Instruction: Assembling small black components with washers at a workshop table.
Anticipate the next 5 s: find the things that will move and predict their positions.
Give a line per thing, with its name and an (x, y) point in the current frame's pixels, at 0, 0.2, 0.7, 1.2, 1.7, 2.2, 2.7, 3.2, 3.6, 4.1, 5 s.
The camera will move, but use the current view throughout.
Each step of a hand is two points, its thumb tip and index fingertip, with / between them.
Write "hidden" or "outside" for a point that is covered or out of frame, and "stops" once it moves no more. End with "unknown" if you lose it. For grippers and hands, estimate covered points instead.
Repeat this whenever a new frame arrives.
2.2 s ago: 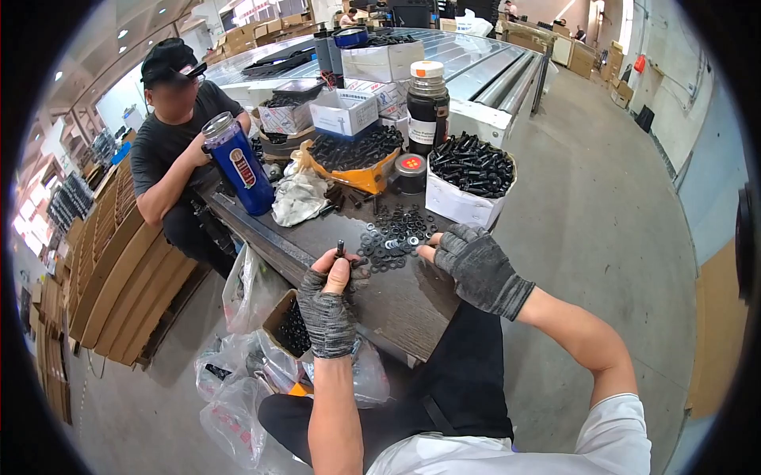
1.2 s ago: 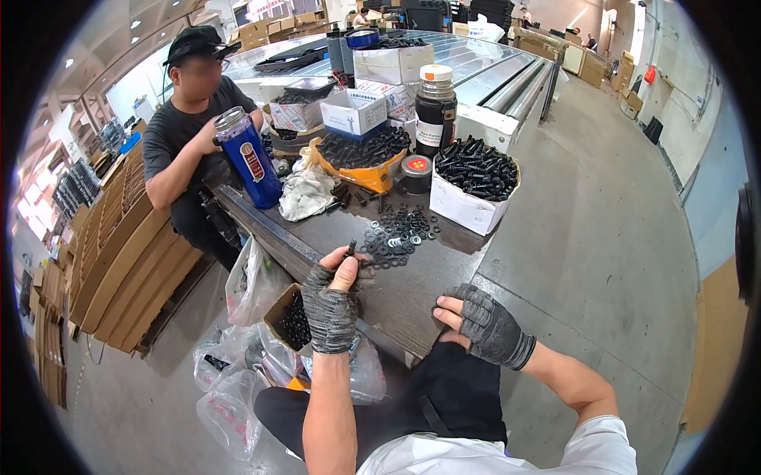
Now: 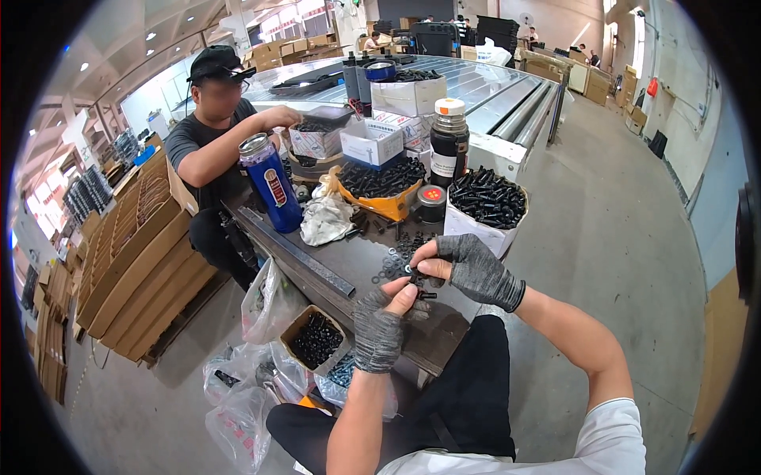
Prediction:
pair of black bolts: (415, 280) (407, 274) (397, 269) (401, 283) (351, 363) (309, 319) (321, 315) (319, 314) hidden hidden hidden
small black washers: (416, 268) (414, 264) (402, 269) (399, 283) hidden hidden hidden hidden hidden hidden hidden
left hand: (411, 289)/(411, 279) (403, 285)/(405, 276) (393, 279)/(393, 270) (404, 292)/(403, 278) (360, 369)/(356, 353) (315, 392)/(316, 387) (323, 388)/(325, 382) (323, 390)/(324, 383) (318, 390)/(320, 384) (337, 374)/(340, 369) (368, 382)/(369, 377)
right hand: (421, 267)/(415, 264) (420, 266)/(413, 256) (411, 271)/(412, 266) (413, 281)/(396, 265) (356, 362)/(345, 354) (311, 315)/(308, 314) (320, 314)/(317, 311) (319, 312)/(317, 309) (304, 328)/(304, 323) (372, 240)/(370, 225) (359, 237)/(350, 234)

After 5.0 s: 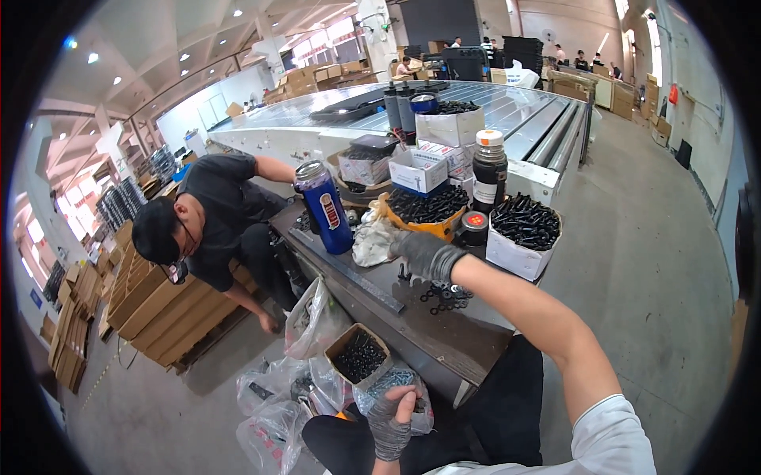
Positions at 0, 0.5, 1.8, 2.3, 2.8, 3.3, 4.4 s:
pair of black bolts: hidden hidden (445, 348) (447, 333) (449, 332) (449, 329) (438, 285)
small black washers: hidden hidden hidden (474, 284) (475, 281) (479, 275) (446, 276)
left hand: (410, 394)/(412, 389) (406, 396)/(410, 391) (440, 354)/(434, 346) (439, 340)/(434, 333) (442, 339)/(436, 332) (442, 333)/(436, 326) (430, 292)/(428, 287)
right hand: (406, 260)/(397, 257) (405, 282)/(394, 273) (471, 326)/(463, 314) (482, 288)/(478, 278) (481, 285)/(480, 279) (482, 276)/(483, 272) (453, 273)/(448, 274)

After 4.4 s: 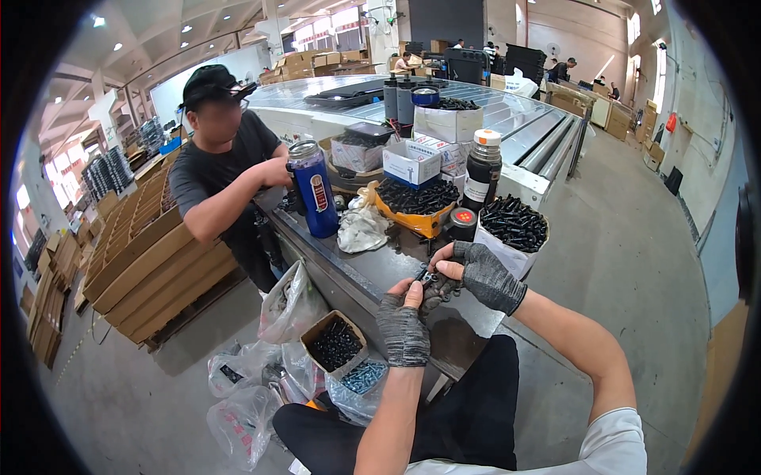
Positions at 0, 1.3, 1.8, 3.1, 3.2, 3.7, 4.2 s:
pair of black bolts: (422, 277) (409, 281) (425, 281) (410, 274) (409, 274) (411, 274) (405, 277)
flat black washers: hidden (450, 288) (449, 265) (419, 275) (419, 276) (417, 274) (405, 270)
right hand: (440, 265)/(433, 266) (459, 294)/(456, 286) (454, 263)/(450, 265) (429, 275)/(424, 272) (429, 277)/(424, 272) (427, 278)/(424, 267) (415, 268)/(410, 259)

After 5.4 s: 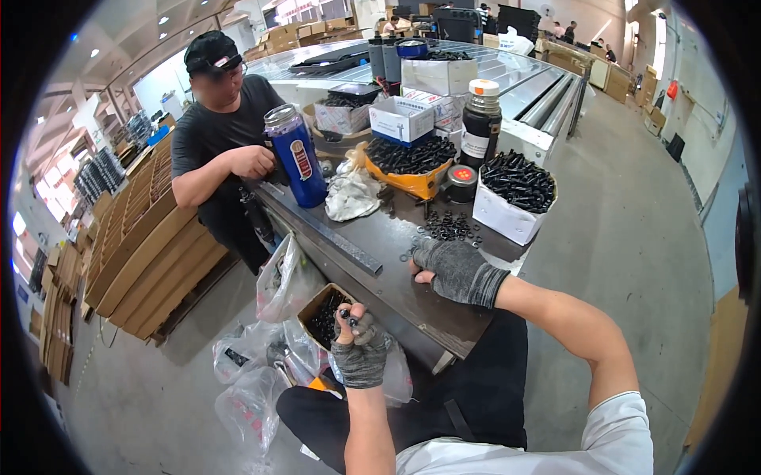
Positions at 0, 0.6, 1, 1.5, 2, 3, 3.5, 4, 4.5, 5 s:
pair of black bolts: (348, 318) (387, 307) (377, 317) (389, 374) (353, 357) (344, 290) hidden hidden hidden hidden
flat black washer: (413, 277) (383, 299) (372, 315) hidden hidden hidden hidden hidden hidden hidden
left hand: (335, 316)/(344, 304) (376, 315)/(380, 307) (373, 321)/(375, 311) (399, 379)/(399, 359) (361, 370)/(359, 357) (370, 373)/(375, 365) stops
right hand: (417, 278)/(418, 268) (385, 295)/(385, 290) (380, 314)/(375, 305) (389, 376)/(379, 370) (354, 350)/(349, 344) (346, 288)/(345, 284) (340, 282)/(335, 279) (347, 288)/(342, 286) (348, 294)/(345, 292) (343, 293)/(343, 290)

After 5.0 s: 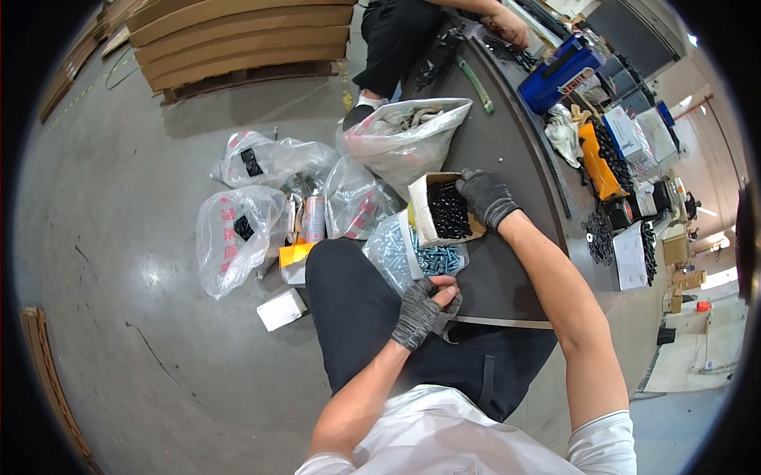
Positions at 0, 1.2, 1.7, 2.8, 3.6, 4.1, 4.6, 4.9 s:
pair of black bolts: hidden hidden hidden (598, 294) (595, 274) (597, 274) (605, 280) (610, 275)
small black washers: hidden hidden hidden hidden (596, 258) (594, 296) (607, 303) (615, 279)
left hand: (453, 290)/(454, 282) (574, 182)/(576, 163) (554, 178)/(553, 164) (598, 300)/(599, 287) (591, 275)/(590, 265) (595, 276)/(593, 265) (602, 283)/(601, 271) (608, 277)/(607, 265)
right hand: (466, 190)/(464, 187) (614, 277)/(616, 274) (612, 286)/(616, 282) (604, 299)/(605, 292) (598, 271)/(598, 258) (591, 317)/(600, 299) (607, 313)/(609, 302) (620, 287)/(610, 277)

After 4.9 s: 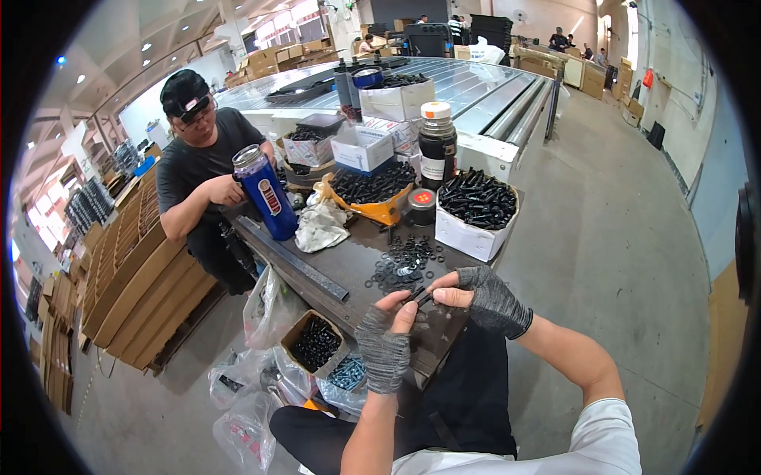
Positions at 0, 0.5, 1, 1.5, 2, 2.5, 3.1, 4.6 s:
pair of black bolts: (419, 297) (405, 291) (396, 291) (381, 287) (374, 306) (377, 308) (381, 314) (377, 315)
small black washers: (429, 292) (414, 287) (398, 274) (384, 275) hidden hidden hidden hidden
flat black washers: hidden hidden hidden hidden (424, 290) (412, 312) (422, 331) (375, 303)
left hand: (413, 304)/(407, 293) (399, 297)/(395, 287) (388, 297)/(390, 286) (371, 294)/(376, 283) (361, 312)/(366, 299) (364, 313)/(368, 301) (368, 320)/(371, 307) (366, 325)/(373, 311)
right hand: (438, 296)/(429, 293) (425, 287)/(418, 280) (403, 266)/(399, 269) (396, 273)/(393, 267) (436, 299)/(430, 290) (431, 326)/(421, 312) (449, 339)/(425, 329) (385, 305)/(375, 295)

